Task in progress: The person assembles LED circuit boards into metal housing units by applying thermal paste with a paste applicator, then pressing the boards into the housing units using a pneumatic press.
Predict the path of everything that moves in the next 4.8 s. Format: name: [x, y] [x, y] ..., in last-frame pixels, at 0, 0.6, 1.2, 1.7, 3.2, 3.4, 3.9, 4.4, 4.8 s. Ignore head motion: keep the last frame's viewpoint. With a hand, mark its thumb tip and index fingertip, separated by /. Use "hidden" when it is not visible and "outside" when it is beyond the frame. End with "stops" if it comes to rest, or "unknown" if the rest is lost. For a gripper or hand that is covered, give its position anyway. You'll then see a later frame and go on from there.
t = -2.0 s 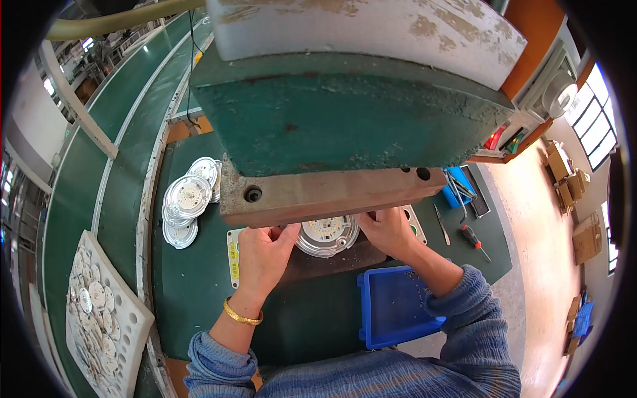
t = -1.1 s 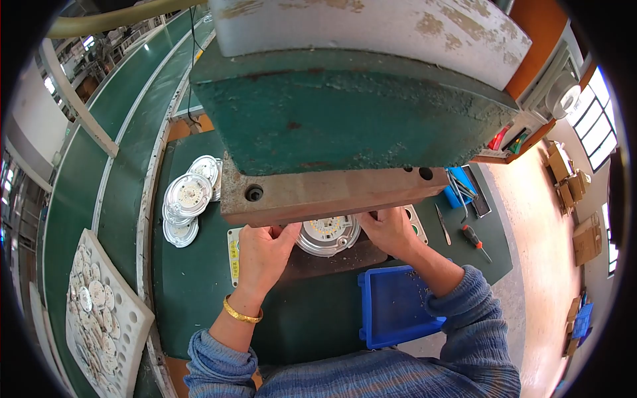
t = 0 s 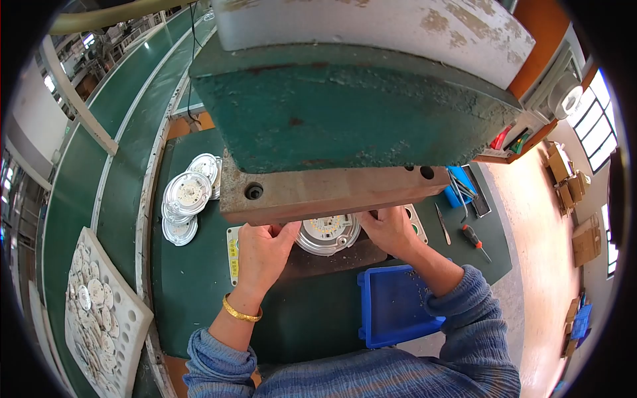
left hand: [293, 225]/[292, 223] [297, 220]/[292, 223] [297, 220]/[294, 217] [297, 218]/[293, 216] [306, 220]/[299, 220] [305, 219]/[298, 221] [306, 219]/[298, 224] [309, 216]/[302, 217] [309, 215]/[302, 215]

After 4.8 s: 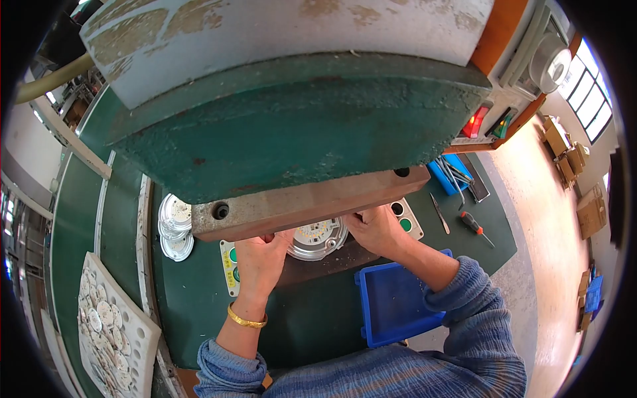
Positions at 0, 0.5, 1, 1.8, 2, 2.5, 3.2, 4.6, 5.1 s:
round metal housing with LED board: [315, 235] [315, 233] [315, 228] [313, 228] [313, 228] [313, 228] [313, 228] [166, 249] [137, 285]
left hand: [293, 222]/[288, 222] [293, 226]/[288, 217] [292, 227]/[285, 218] [287, 229]/[284, 218] [275, 238]/[272, 226] [242, 296]/[238, 282] [245, 294]/[238, 283] [181, 239]/[178, 224] [167, 227]/[160, 223]
right hand: [343, 210]/[343, 209] [344, 210]/[337, 207] [344, 207]/[329, 202] [344, 209]/[330, 203] [352, 209]/[342, 201] [421, 232]/[414, 227] [419, 234]/[409, 228] [428, 248]/[424, 247] [403, 274]/[398, 272]

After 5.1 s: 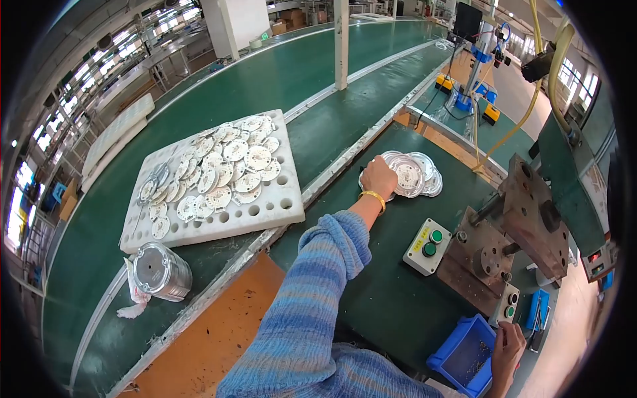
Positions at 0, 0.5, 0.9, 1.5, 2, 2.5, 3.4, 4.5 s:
round metal housing with LED board: [406, 177] [406, 177] [406, 177] [418, 187] [424, 194] [420, 189] [386, 201] [290, 94]
pile of metal housings with LED boards: [403, 171] [404, 172] [397, 174] [402, 179] [404, 176] [400, 162] [373, 151] [296, 85]
left hand: [386, 170]/[380, 162] [392, 183]/[363, 166] [382, 173]/[357, 165] [405, 185]/[385, 171] [402, 195]/[381, 167] [398, 181]/[381, 154] [370, 171]/[356, 148] [287, 81]/[286, 79]
right hand: [504, 330]/[503, 326] [444, 263]/[449, 234] [417, 164]/[436, 162] [418, 166]/[434, 174] [423, 164]/[430, 167] [424, 151]/[424, 152] [405, 142]/[404, 148] [314, 79]/[316, 89]

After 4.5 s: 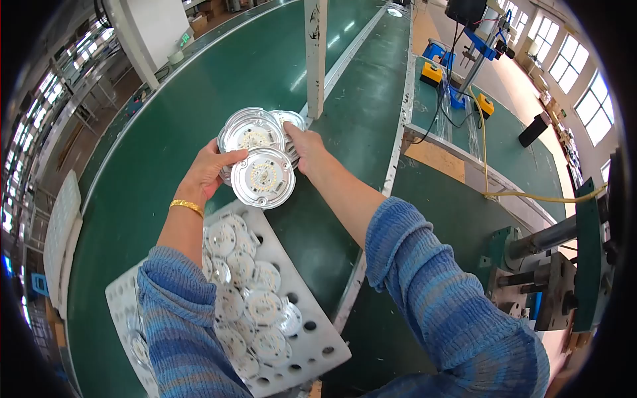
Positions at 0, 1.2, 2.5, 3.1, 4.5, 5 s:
round metal housing with LED board: [263, 177] [271, 117] hidden hidden hidden hidden
pile of metal housings with LED boards: [258, 138] [256, 110] [274, 79] stops
left hand: [249, 152]/[241, 138] [254, 137]/[228, 115] [250, 140]/[249, 126] [62, 349]/[68, 354] outside outside
right hand: [283, 121]/[286, 130] [276, 146]/[268, 133] [273, 132]/[272, 124] [312, 196]/[303, 192] [142, 343]/[127, 313] [122, 338]/[117, 322]

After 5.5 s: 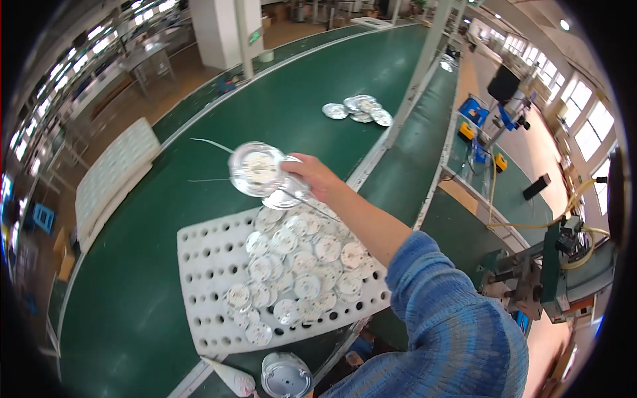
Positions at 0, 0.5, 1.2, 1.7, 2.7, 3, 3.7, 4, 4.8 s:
wired metal housing with LED board: [279, 242] [371, 186] [330, 219] [379, 204] [432, 173] [427, 145] [386, 101] stops
wired shiny metal housing: [298, 241] [392, 207] [389, 227] [375, 211] [430, 176] [426, 147] hidden hidden hidden

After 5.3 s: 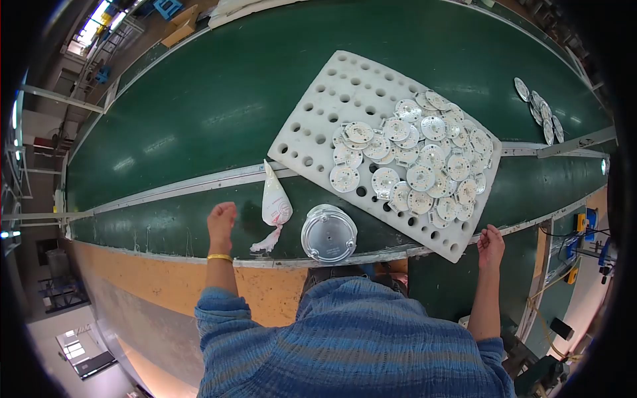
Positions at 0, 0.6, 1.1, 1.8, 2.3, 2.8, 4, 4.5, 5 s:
empty shiny metal housings: [328, 237] [328, 237] [328, 237] [334, 236] [334, 238] [290, 219] [264, 179] hidden hidden
left hand: [233, 208]/[234, 206] [242, 217]/[244, 217] [335, 255]/[318, 207] [338, 270]/[356, 220] [337, 272]/[356, 222] [309, 257]/[298, 186] [245, 184]/[258, 180] unknown
right hand: [489, 230]/[489, 225] [483, 236]/[482, 233] [483, 235]/[481, 232] [447, 278]/[447, 274] [436, 275]/[434, 270] [431, 267]/[430, 263] [430, 266]/[432, 258] unknown

